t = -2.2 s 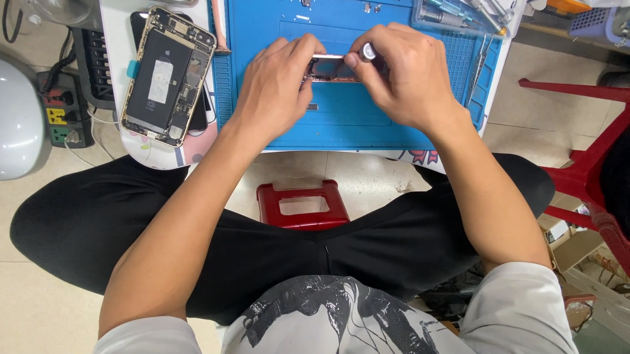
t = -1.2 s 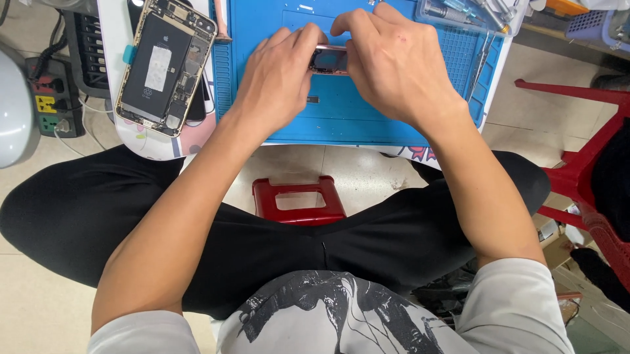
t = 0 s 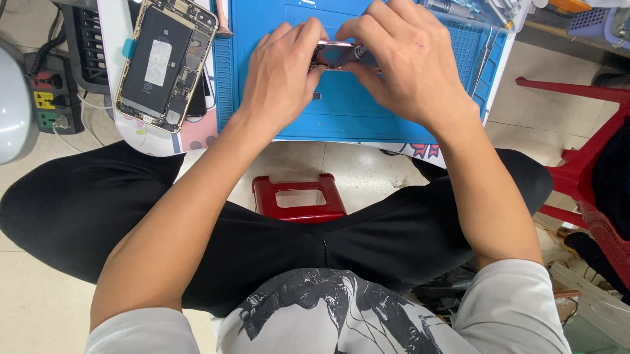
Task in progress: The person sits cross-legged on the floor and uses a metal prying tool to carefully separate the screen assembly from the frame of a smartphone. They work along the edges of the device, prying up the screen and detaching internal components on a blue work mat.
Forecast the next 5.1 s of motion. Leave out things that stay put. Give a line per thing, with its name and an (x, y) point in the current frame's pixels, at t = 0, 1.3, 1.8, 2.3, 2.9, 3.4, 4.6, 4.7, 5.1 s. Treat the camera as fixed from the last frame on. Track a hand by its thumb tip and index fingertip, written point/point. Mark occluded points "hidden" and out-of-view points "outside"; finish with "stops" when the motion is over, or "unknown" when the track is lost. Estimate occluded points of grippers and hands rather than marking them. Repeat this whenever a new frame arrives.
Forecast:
rose-gold phone housing: (348, 56) (358, 59) (359, 58) (361, 55) (365, 57) stops
silver precision screwdriver: (358, 52) (471, 8) hidden hidden hidden hidden hidden hidden hidden
curved metal tweezers: (483, 62) (483, 62) (483, 62) (483, 62) (515, 54) (470, 74) (382, 85) stops
left hand: (318, 64)/(317, 49) (327, 70)/(319, 47) (328, 62)/(318, 48) (326, 62)/(334, 38) (323, 61)/(334, 45) (324, 65)/(331, 49) stops
right hand: (346, 49)/(351, 36) (429, 13)/(448, 15) unknown

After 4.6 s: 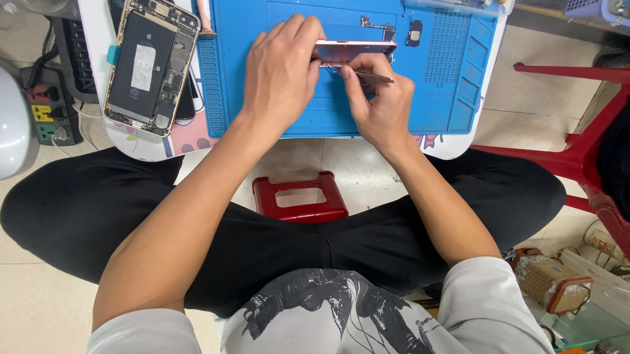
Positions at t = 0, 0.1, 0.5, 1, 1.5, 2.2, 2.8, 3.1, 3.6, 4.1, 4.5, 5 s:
curved metal tweezers: (362, 75) (364, 74) (365, 74) (364, 74) (365, 73) (364, 73) (362, 75) (365, 74) (370, 69) (367, 67) (361, 74) (413, 72)
left hand: (312, 59)/(314, 46) (311, 59)/(314, 46) (315, 60)/(314, 45) (316, 61)/(315, 46) (315, 61)/(315, 46) (316, 60)/(314, 45) (314, 61)/(313, 44) (312, 60)/(324, 30) (305, 60)/(309, 61) (302, 57)/(310, 59) (302, 57)/(311, 63) (290, 61)/(304, 65)
right hand: (347, 67)/(351, 73) (348, 66)/(352, 72) (347, 65)/(353, 74) (347, 65)/(352, 73) (347, 65)/(351, 73) (349, 66)/(353, 74) (348, 67)/(350, 72) (350, 66)/(346, 71) (353, 63)/(347, 73) (349, 61)/(346, 68) (348, 66)/(344, 70) (394, 65)/(386, 71)

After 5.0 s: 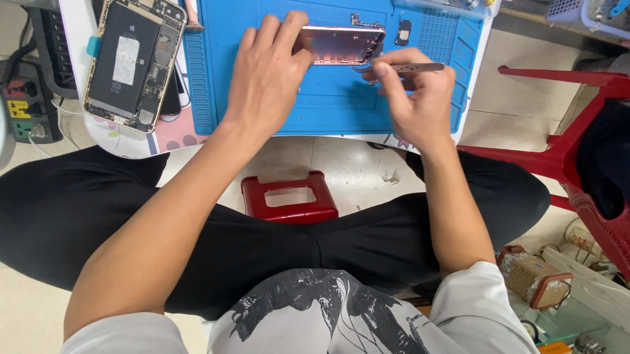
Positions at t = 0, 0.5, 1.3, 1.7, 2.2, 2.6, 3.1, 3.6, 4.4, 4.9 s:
rose-gold phone housing: (338, 45) (335, 43) (335, 42) (330, 45) (331, 43) (332, 43) (330, 42) (333, 44) (317, 46) (313, 46)
silver precision screwdriver: hidden hidden hidden hidden outside outside outside outside (322, 21) (319, 21)
curved metal tweezers: (400, 68) (506, 61) (524, 59) (462, 117) (405, 128) (384, 127) stops
left hand: (278, 57)/(292, 62) (284, 54)/(297, 56) (286, 53)/(299, 49) (293, 62)/(306, 19) (274, 54)/(301, 20) (271, 59)/(301, 28) (275, 57)/(298, 29) (273, 55)/(301, 31) (278, 58)/(300, 32) (276, 55)/(296, 34)
right hand: (381, 62)/(373, 68) (449, 62)/(443, 71) (464, 59)/(460, 64) (438, 113)/(431, 111) (419, 121)/(411, 115) (477, 5)/outside outside outside (311, 21)/(326, 23) (310, 19)/(324, 20)

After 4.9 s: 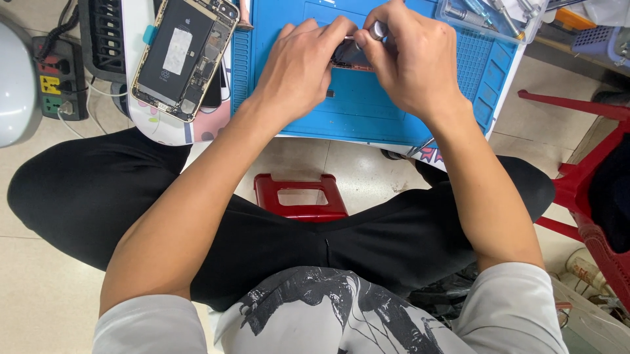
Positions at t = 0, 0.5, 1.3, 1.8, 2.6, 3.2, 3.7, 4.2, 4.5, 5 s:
rose-gold phone housing: (358, 55) (340, 53) (340, 52) (340, 51) (344, 50) (344, 52) (362, 56) (370, 56) (378, 57) (379, 55)
silver precision screwdriver: (374, 33) hidden hidden hidden hidden hidden (354, 49) (367, 47) (487, 6) (514, 12)
left hand: (320, 60)/(344, 42) (320, 61)/(335, 27) (318, 61)/(341, 30) (319, 63)/(342, 24) (321, 59)/(343, 25) (318, 60)/(344, 32) (323, 60)/(341, 27) (320, 61)/(341, 41) (321, 59)/(346, 38) (325, 60)/(347, 37)
right hand: (362, 30)/(376, 33) (347, 18)/(354, 24) (360, 31)/(351, 25) (362, 28)/(354, 16) (370, 36)/(353, 26) (368, 39)/(348, 19) (353, 51)/(348, 31) (368, 51)/(370, 36) (479, 10)/outside (510, 8)/(523, 10)

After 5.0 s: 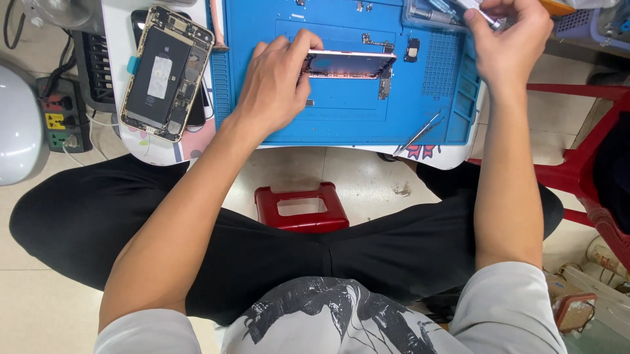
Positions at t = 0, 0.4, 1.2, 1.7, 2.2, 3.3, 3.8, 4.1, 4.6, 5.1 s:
curved metal tweezers: (418, 134) (418, 134) (421, 137) (417, 140) (474, 86) (346, 89) (344, 85) (345, 84) (348, 83) (364, 87)
right hand: (472, 7)/(484, 6) (478, 10)/(479, 7) (442, 128)/(441, 125) (440, 134)/(432, 128) (449, 74)/(460, 67) (328, 86)/(326, 80) (327, 83)/(324, 79) (327, 82)/(324, 78) (328, 81)/(324, 78) (340, 86)/(334, 84)

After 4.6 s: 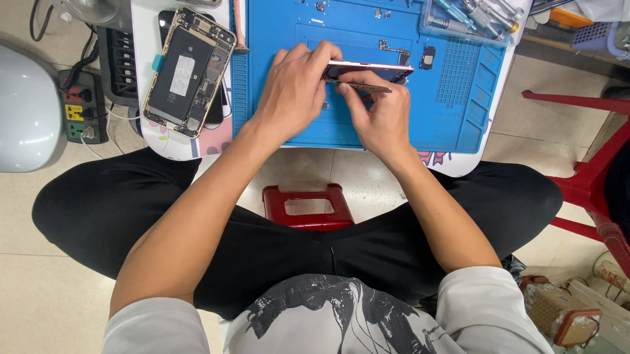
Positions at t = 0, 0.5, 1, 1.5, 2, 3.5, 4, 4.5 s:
rose-gold phone housing: (366, 71) (366, 72) (365, 69) (366, 70) (366, 70) (364, 69) (353, 63) (344, 68)
silver precision screwdriver: (491, 9) (491, 9) hidden hidden hidden (495, 16) (500, 5) (372, 59)
curved metal tweezers: (363, 87) (380, 92) (503, 86) (486, 84) (498, 80) (431, 118) stops
left hand: (312, 81)/(334, 64) (316, 78)/(334, 62) (319, 77)/(335, 55) (319, 78)/(335, 55) (320, 78)/(335, 55) (309, 77)/(331, 57) (300, 74)/(314, 51) (305, 76)/(317, 51)
right hand: (344, 84)/(341, 81) (356, 89)/(350, 87) (470, 85)/(462, 89) (461, 83)/(455, 86) (471, 82)/(466, 83) (493, 19)/(497, 15) (503, 11)/(517, 4) (364, 55)/(363, 58)

